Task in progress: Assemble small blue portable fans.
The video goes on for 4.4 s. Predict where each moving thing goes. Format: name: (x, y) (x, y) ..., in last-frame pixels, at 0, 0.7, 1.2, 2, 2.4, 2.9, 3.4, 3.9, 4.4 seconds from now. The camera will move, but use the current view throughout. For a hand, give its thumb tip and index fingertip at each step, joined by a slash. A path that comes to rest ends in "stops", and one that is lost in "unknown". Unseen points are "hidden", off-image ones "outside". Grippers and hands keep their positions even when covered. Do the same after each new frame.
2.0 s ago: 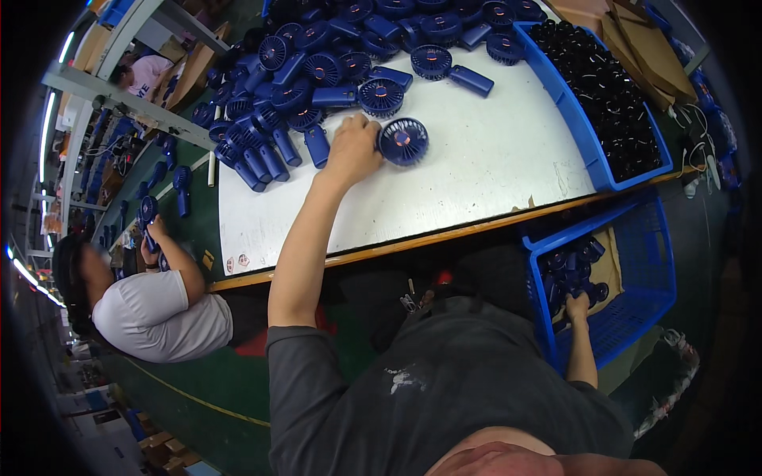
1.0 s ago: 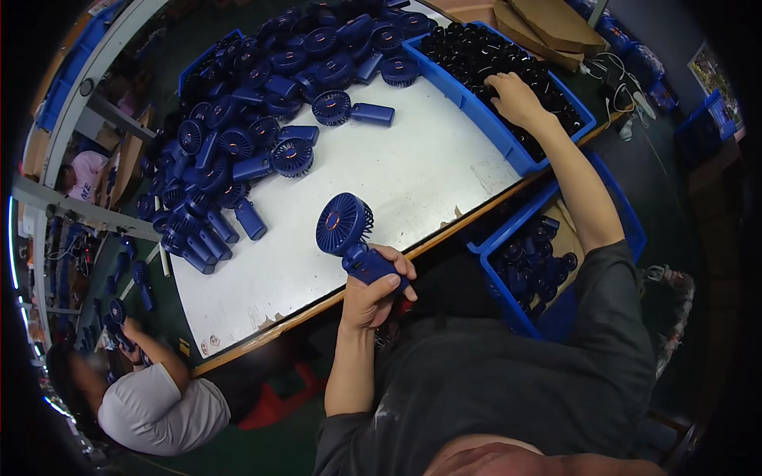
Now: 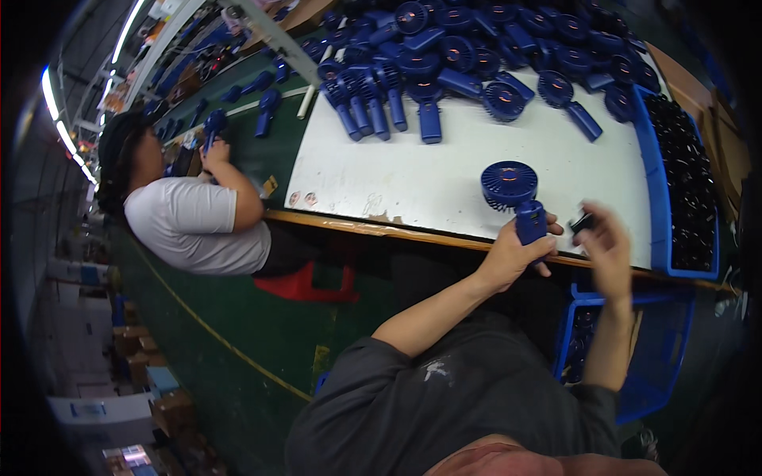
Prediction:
blue portable fan: (519, 202) (524, 226) (594, 235) (610, 338) (602, 340) hidden hidden hidden hidden
small black plastic clip: (583, 223) (533, 221) hidden hidden hidden hidden hidden hidden hidden
blue portable fan: (487, 95) (487, 95) (487, 95) (487, 95) (488, 95) (526, 150) (534, 248) (536, 219) (519, 210)
left hand: (552, 241)/(551, 221) (537, 228)/(555, 251) (583, 276)/(572, 211) (434, 133)/(412, 109) (470, 105)/(478, 83) (523, 170)/(513, 135) (529, 211)/(556, 232) (537, 277)/(550, 254) (542, 251)/(544, 237)
right hand: (590, 230)/(593, 200) (550, 236)/(543, 212) (557, 266)/(555, 243) (597, 353)/(602, 351) (592, 343)/(596, 340) (543, 288)/(555, 263) (516, 288)/(530, 272) (675, 193)/(672, 178) (692, 183)/(695, 167)

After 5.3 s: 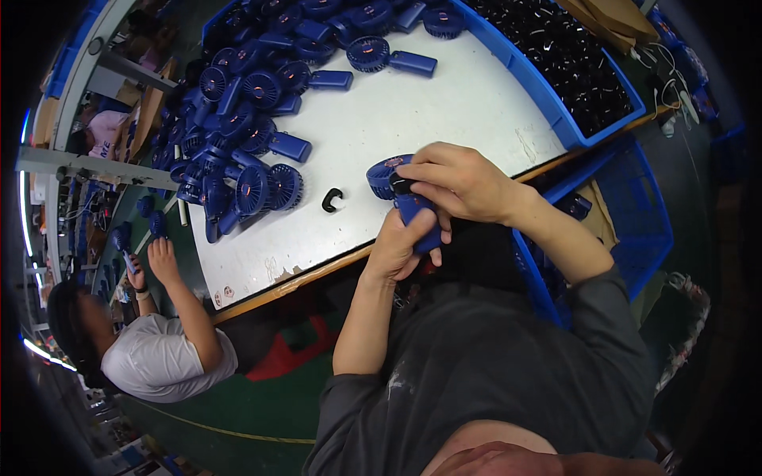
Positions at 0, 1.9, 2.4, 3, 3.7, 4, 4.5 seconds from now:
small black plastic clip: (332, 199) (332, 199) (325, 200) (333, 218) (345, 243) hidden hidden
blue portable fan: hidden (364, 268) (278, 292) (316, 246) (349, 241) (366, 221) (574, 242)
blue portable fan: (248, 194) (248, 194) (248, 194) (248, 194) (248, 194) (248, 194) (228, 201)
left hand: (424, 207)/(441, 203) (302, 274)/(343, 232) (296, 306)/(294, 266) (362, 246)/(351, 226) (342, 256)/(386, 232) (411, 242)/(389, 203) (251, 198)/(206, 188)
right hand: (423, 189)/(406, 172) (401, 300)/(387, 270) (344, 228)/(336, 215) (381, 255)/(375, 243) (370, 245)/(344, 227) (396, 264)/(386, 221) (567, 251)/(575, 245)

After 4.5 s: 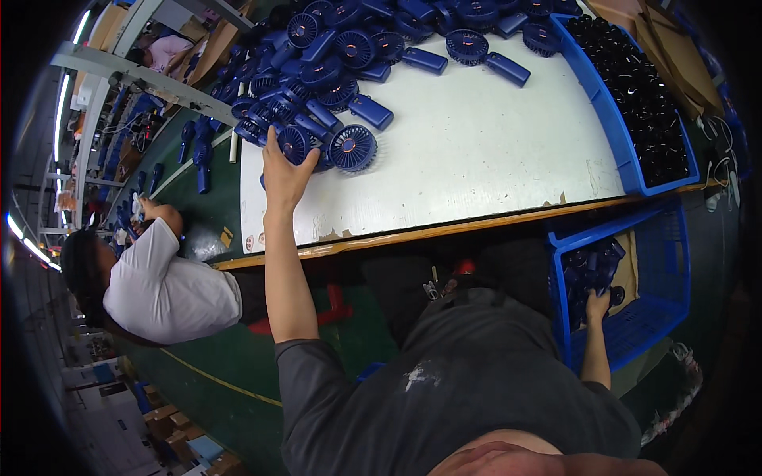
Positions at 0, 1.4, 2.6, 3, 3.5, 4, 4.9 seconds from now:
blue portable fan: (292, 148) (450, 201) (473, 215) (471, 209) (621, 262) hidden hidden
blue portable fan: (349, 150) (349, 150) (349, 150) (349, 150) (343, 151) (393, 180) (476, 186)
left hand: (318, 151)/(271, 130) (476, 257)/(480, 228) (493, 247)/(500, 233) (463, 205)/(496, 200) (336, 168)/(328, 136) (411, 203)/(392, 185) (469, 223)/(507, 186)
right hand: (593, 290)/(601, 286) (622, 100)/(614, 87) (486, 221)/(482, 198) (480, 251)/(481, 206) (603, 269)/(609, 260) (568, 258)/(572, 243) (618, 90)/(616, 73)

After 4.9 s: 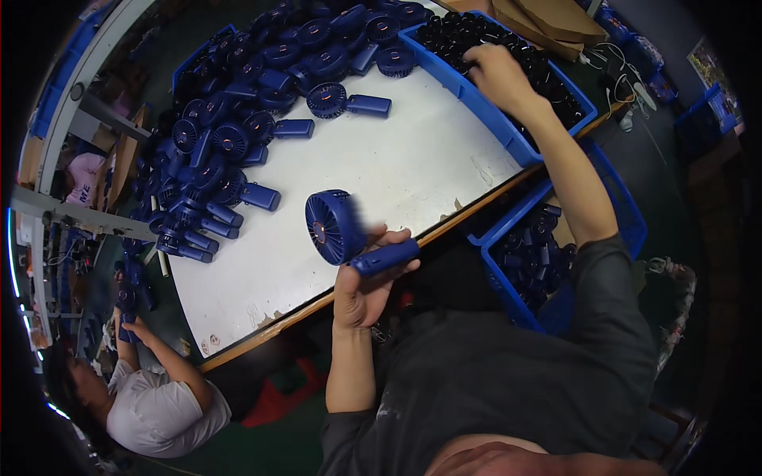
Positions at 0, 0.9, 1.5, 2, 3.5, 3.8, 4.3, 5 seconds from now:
blue portable fan: (354, 239) (321, 259) (350, 262) (411, 245) hidden hidden hidden hidden
small black plastic clip: hidden (377, 248) (353, 260) hidden hidden hidden hidden hidden
blue portable fan: hidden hidden (205, 223) (205, 223) (374, 253) (327, 256) (300, 280) (337, 288)
left hand: (355, 276)/(386, 224) (376, 259)/(364, 248) (340, 266)/(389, 247) (406, 263)/(350, 215) (377, 285)/(403, 244) (384, 283)/(379, 250) (366, 270)/(362, 253) (381, 263)/(400, 258)
right hand: (474, 75)/(466, 61) (386, 258)/(384, 241) (375, 267)/(353, 248) (420, 286)/(407, 259) (403, 295)/(404, 271) (452, 67)/(449, 51) (456, 60)/(451, 40) (379, 250)/(357, 242)

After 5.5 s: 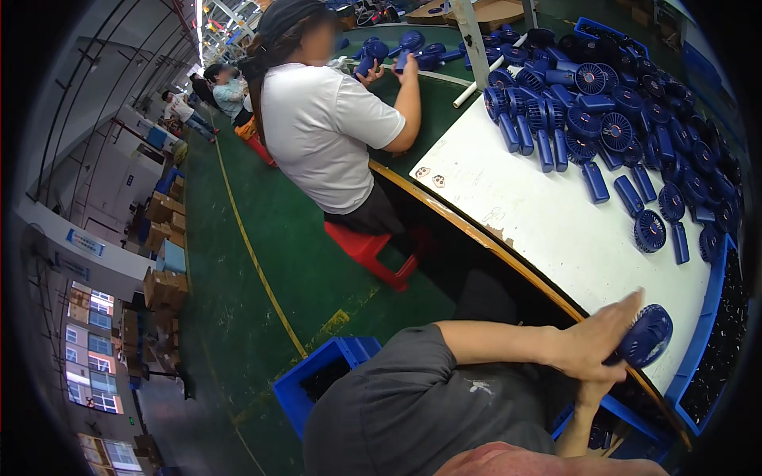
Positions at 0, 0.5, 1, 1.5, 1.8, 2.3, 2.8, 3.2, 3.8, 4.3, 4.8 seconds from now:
blue portable fan: (641, 339) (590, 443) hidden hidden hidden hidden hidden hidden hidden hidden hidden
blue portable fan: (502, 119) (502, 119) (513, 145) (580, 296) (617, 299) (593, 267) (600, 275) (602, 288) (620, 379) (566, 443) hidden
small black plastic clip: hidden hidden hidden hidden hidden hidden (612, 309) (598, 295) hidden hidden hidden
blue portable fan: hidden hidden hidden hidden hidden hidden hidden hidden (556, 129) (513, 118) (639, 314)
left hand: (623, 369)/(639, 306) (498, 128)/(469, 122) (525, 152)/(520, 149) (582, 258)/(591, 288) (604, 315)/(618, 313) (594, 311)/(599, 295) (600, 317)/(604, 305) (597, 281)/(604, 312) (610, 321)/(626, 256) (518, 119)/(506, 121) (597, 299)/(605, 257)
right hand: (597, 351)/(626, 335) (573, 448)/(579, 453) (593, 391)/(602, 382) (548, 327)/(565, 315) (687, 308)/(692, 298) (725, 312)/(738, 296) (611, 323)/(619, 304) (594, 314)/(608, 286) (593, 382)/(603, 369) (555, 446)/(559, 451) (592, 333)/(599, 328)

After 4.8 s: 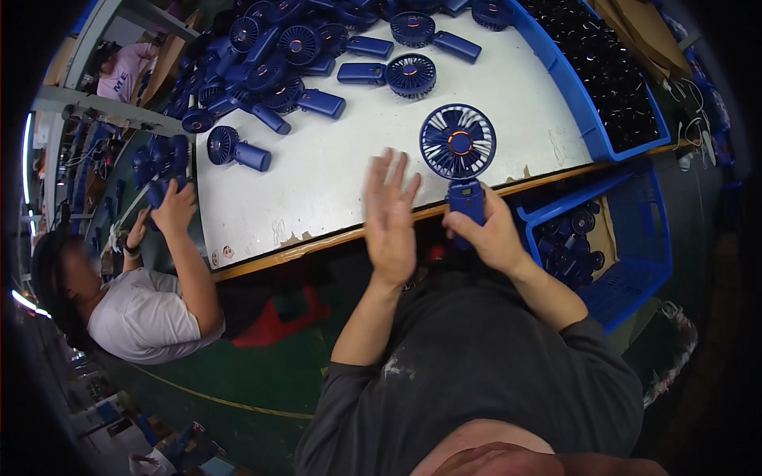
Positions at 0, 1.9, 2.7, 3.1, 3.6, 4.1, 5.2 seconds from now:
blue portable fan: (462, 169) (463, 186) (464, 186) (464, 188) (462, 189) stops
right hand: (449, 218)/(454, 202) (468, 228)/(469, 210) (469, 228)/(470, 210) (469, 229)/(470, 212) (468, 231)/(470, 217) (467, 232)/(469, 218) (465, 237)/(466, 224)

